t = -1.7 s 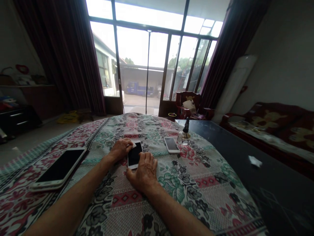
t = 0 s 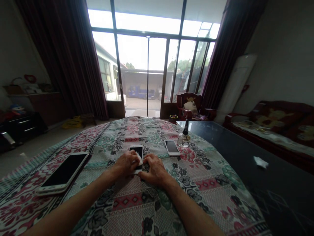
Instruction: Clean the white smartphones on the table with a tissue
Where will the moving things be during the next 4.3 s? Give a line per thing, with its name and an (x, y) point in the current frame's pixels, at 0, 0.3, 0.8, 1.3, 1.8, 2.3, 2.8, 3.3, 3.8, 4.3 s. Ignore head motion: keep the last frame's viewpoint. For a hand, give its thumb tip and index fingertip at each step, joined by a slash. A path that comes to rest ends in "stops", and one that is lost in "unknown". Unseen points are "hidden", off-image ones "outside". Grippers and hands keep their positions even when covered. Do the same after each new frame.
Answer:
crumpled white tissue: (139, 160) (141, 154) (140, 144) (140, 161) (136, 144) (131, 163) (136, 142) (136, 145) (135, 144) (133, 147)
left hand: (138, 161)/(138, 166) (139, 156)/(140, 159) (140, 144)/(141, 146) (138, 163)/(138, 166) (135, 144)/(137, 146) (130, 164)/(131, 169) (135, 143)/(137, 144) (137, 144)/(138, 147) (136, 144)/(137, 148) (132, 148)/(134, 150)
right hand: (141, 172)/(143, 164) (142, 172)/(143, 164) (141, 168)/(143, 164) stops

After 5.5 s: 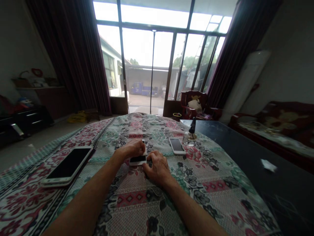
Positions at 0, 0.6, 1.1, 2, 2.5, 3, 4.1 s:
crumpled white tissue: (145, 147) (144, 149) (142, 148) (138, 154) (135, 151) (142, 158) (143, 141)
left hand: (140, 152)/(143, 154) (141, 151)/(143, 154) (141, 150)/(143, 153) (137, 156)/(138, 161) (135, 153)/(136, 158) (141, 157)/(141, 162) (142, 142)/(143, 144)

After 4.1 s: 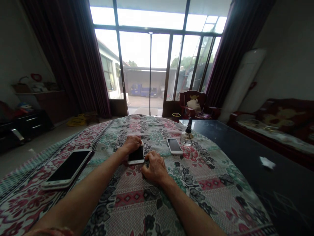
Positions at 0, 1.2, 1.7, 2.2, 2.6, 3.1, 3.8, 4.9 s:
crumpled white tissue: (141, 142) (134, 153) (134, 140) (131, 160) (132, 148) (140, 140) (135, 144) (139, 158)
left hand: (140, 143)/(141, 145) (132, 155)/(133, 160) (133, 141)/(135, 144) (130, 163)/(130, 168) (131, 149)/(133, 152) (139, 140)/(140, 143) (135, 144)/(137, 147) (138, 159)/(138, 163)

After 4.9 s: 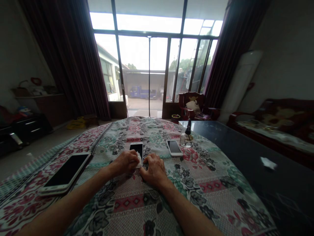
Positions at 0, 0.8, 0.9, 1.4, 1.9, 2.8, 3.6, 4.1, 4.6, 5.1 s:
crumpled white tissue: (139, 161) (142, 144) (142, 147) (140, 159) (138, 160) (137, 161) (141, 158) (131, 159) (141, 159) (132, 160)
left hand: (137, 162)/(138, 165) (141, 144)/(142, 147) (141, 147)/(142, 150) (140, 158)/(140, 164) (138, 161)/(138, 166) (136, 164)/(137, 169) (140, 163)/(139, 167) (130, 162)/(129, 169) (141, 164)/(140, 168) (132, 163)/(132, 169)
right hand: (143, 167)/(145, 164) (143, 164)/(144, 164) (143, 164)/(144, 164) (144, 166)/(145, 163) (144, 165)/(145, 162) (146, 165)/(145, 162) (154, 158)/(150, 157) (152, 160)/(148, 160) stops

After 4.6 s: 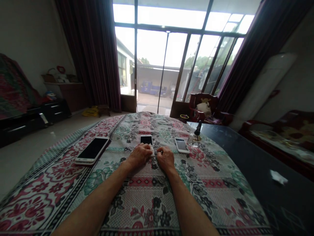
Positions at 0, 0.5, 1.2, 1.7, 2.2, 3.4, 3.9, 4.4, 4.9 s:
crumpled white tissue: (151, 150) (143, 149) (140, 149) (145, 148) (146, 150) (146, 149) (140, 147) (145, 143) (148, 145)
left hand: (151, 154)/(150, 158) (144, 152)/(143, 157) (141, 149)/(141, 155) (145, 150)/(144, 155) (145, 151)/(144, 157) (145, 150)/(144, 156) (141, 148)/(142, 153) (144, 144)/(145, 148) (148, 147)/(148, 151)
right hand: (161, 152)/(157, 152) (161, 153)/(157, 152) (152, 155)/(153, 152) (151, 155)/(152, 152) stops

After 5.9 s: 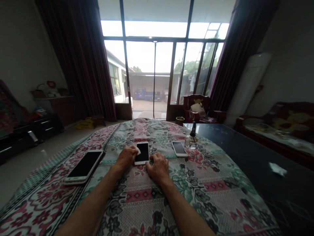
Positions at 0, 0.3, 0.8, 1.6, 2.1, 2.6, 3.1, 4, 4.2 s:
crumpled white tissue: (137, 151) (144, 153) (136, 151) (139, 151) (147, 148) (144, 148) (137, 145) (148, 145) (146, 143)
left hand: (138, 152)/(140, 156) (144, 156)/(144, 160) (136, 152)/(137, 155) (138, 152)/(140, 156) (147, 150)/(147, 153) (143, 149)/(144, 152) (137, 145)/(139, 148) (148, 146)/(149, 150) (145, 144)/(146, 147)

